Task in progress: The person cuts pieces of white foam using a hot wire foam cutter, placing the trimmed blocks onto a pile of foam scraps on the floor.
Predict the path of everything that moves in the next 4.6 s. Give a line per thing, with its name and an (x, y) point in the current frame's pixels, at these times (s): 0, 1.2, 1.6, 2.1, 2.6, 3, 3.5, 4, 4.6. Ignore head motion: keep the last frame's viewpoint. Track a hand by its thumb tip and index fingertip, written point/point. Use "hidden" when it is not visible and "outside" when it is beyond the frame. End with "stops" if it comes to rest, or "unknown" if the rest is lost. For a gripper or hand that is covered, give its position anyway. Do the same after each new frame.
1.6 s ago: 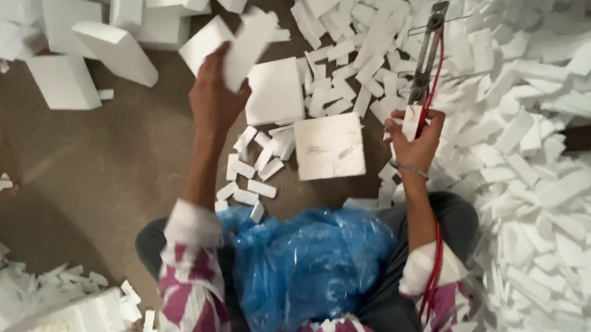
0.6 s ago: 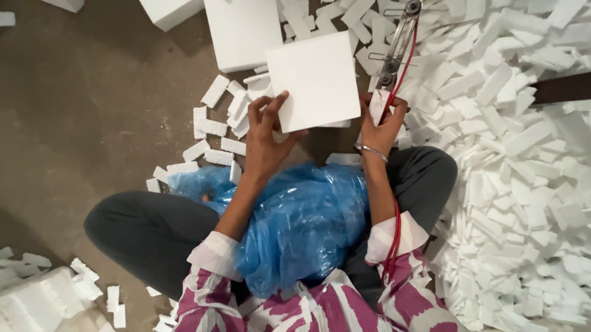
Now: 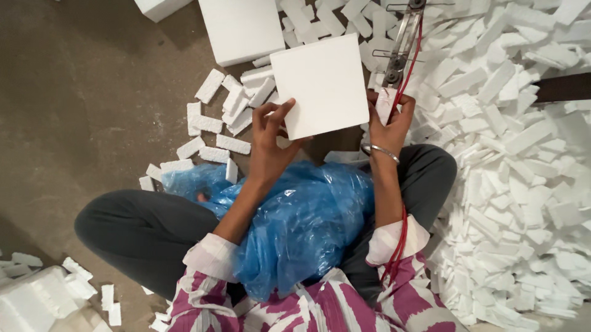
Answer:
hot wire foam cutter with red cable: (399, 59) (360, 98) (357, 100) (338, 103) (324, 107) (310, 106) (357, 81) (418, 32) (383, 91)
left hand: (308, 136)/(291, 100) (314, 134)/(297, 95) (313, 134)/(297, 97) (313, 134)/(295, 96) (313, 134)/(294, 98) (311, 134)/(292, 99) (309, 133)/(294, 94) (272, 107)/(256, 79) (320, 144)/(294, 87)
right hand: (368, 103)/(389, 96) (360, 145)/(370, 136) (355, 145)/(366, 136) (337, 151)/(349, 141) (324, 152)/(336, 146) (317, 155)/(325, 149) (350, 151)/(361, 143) (385, 76)/(410, 72) (380, 144)/(393, 138)

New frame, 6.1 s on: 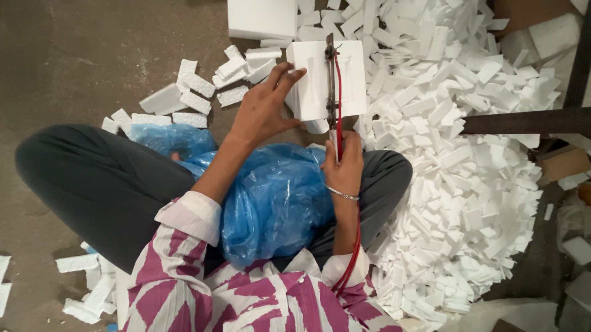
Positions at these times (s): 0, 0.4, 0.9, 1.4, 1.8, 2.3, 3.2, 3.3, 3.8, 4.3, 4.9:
hot wire foam cutter with red cable: (332, 97) (322, 97) (333, 94) (403, 69) (402, 92) (394, 101) (379, 115) (378, 118) (375, 121) (367, 128) (368, 113)
left hand: (300, 127)/(302, 70) (300, 124)/(300, 71) (300, 125)/(298, 70) (294, 103)/(280, 67) (299, 103)/(280, 73) (45, 210)/(8, 186) outside outside outside outside (211, 122)/(204, 83)
right hand: (328, 139)/(336, 136) (320, 141)/(330, 136) (325, 146)/(335, 141) (380, 101)/(386, 103) (364, 106)/(392, 110) (372, 112)/(382, 115) (369, 115)/(375, 119) (368, 116)/(374, 119) (365, 114)/(372, 119) (361, 115)/(374, 114) (361, 106)/(373, 106)

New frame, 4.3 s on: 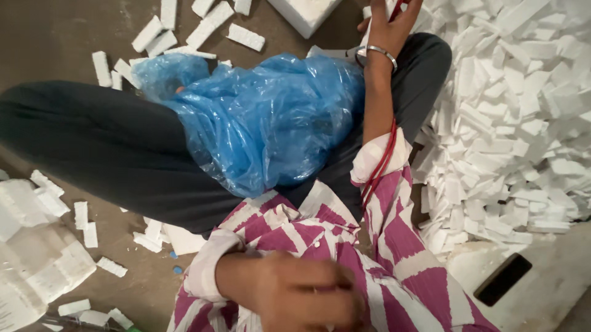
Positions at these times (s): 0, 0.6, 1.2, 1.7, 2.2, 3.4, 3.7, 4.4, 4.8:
hot wire foam cutter with red cable: (392, 7) outside outside outside outside outside outside outside outside
left hand: (360, 302)/(343, 310) (202, 48)/(184, 6) (184, 89)/(184, 88) (212, 20)/outside outside outside outside outside outside

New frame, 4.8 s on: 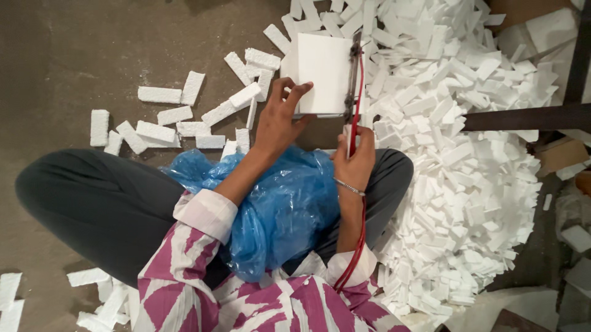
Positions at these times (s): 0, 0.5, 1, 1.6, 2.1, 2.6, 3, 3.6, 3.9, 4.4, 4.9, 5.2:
hot wire foam cutter with red cable: (354, 92) (330, 93) (320, 90) (423, 67) (404, 71) (370, 92) (356, 98) (339, 94) (328, 92) (345, 84) (398, 79) (391, 84)
square white foam block: (331, 75) (331, 75) (331, 74) (334, 103) (333, 80) (332, 81) (329, 78) (331, 76) (331, 75) (331, 76) (320, 86) (118, 136)
left hand: (311, 117)/(309, 83) (310, 116)/(304, 78) (309, 119)/(305, 78) (298, 123)/(317, 89) (328, 125)/(320, 80) (309, 123)/(311, 89) (310, 121)/(312, 87) (311, 118)/(305, 78) (309, 116)/(305, 77) (310, 115)/(305, 78) (298, 115)/(283, 82) (72, 139)/(81, 104)
right hand: (342, 133)/(351, 129) (321, 135)/(331, 130) (314, 136)/(324, 129) (390, 93)/(404, 97) (371, 101)/(389, 105) (356, 141)/(367, 134) (346, 139)/(355, 134) (331, 134)/(343, 127) (320, 136)/(330, 129) (329, 136)/(338, 128) (360, 105)/(382, 110) (347, 113)/(375, 116)

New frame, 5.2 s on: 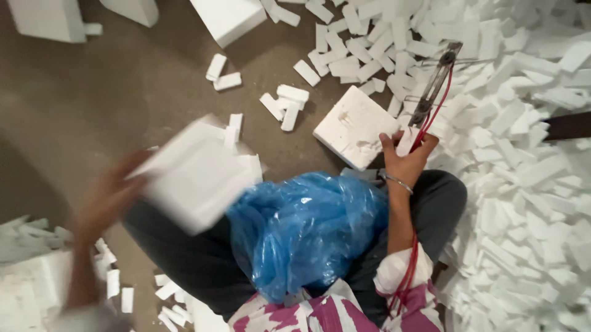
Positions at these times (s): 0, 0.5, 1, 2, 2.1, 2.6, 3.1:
hot wire foam cutter with red cable: (428, 98) (424, 95) (416, 89) (411, 106) (409, 104) (406, 103) (401, 105)
square white foam block: (228, 16) (228, 16) (239, 1) (347, 99) (346, 88) (336, 82) (346, 112)
worn, pitted off-white foam block: (356, 127) (361, 113) (354, 123) (349, 133) stops
left hand: (157, 178)/(165, 154) (79, 173)/(57, 160) (237, 55)/(222, 26) (305, 131)/(287, 98) (313, 141)/(295, 103) (322, 126)/(306, 92) (303, 155)/(310, 134)
right hand: (383, 134)/(415, 133) (372, 132)/(406, 130) (373, 127)/(401, 126) (371, 136)/(397, 137) (371, 134)/(397, 135) (370, 136)/(395, 134) (370, 135)/(391, 135)

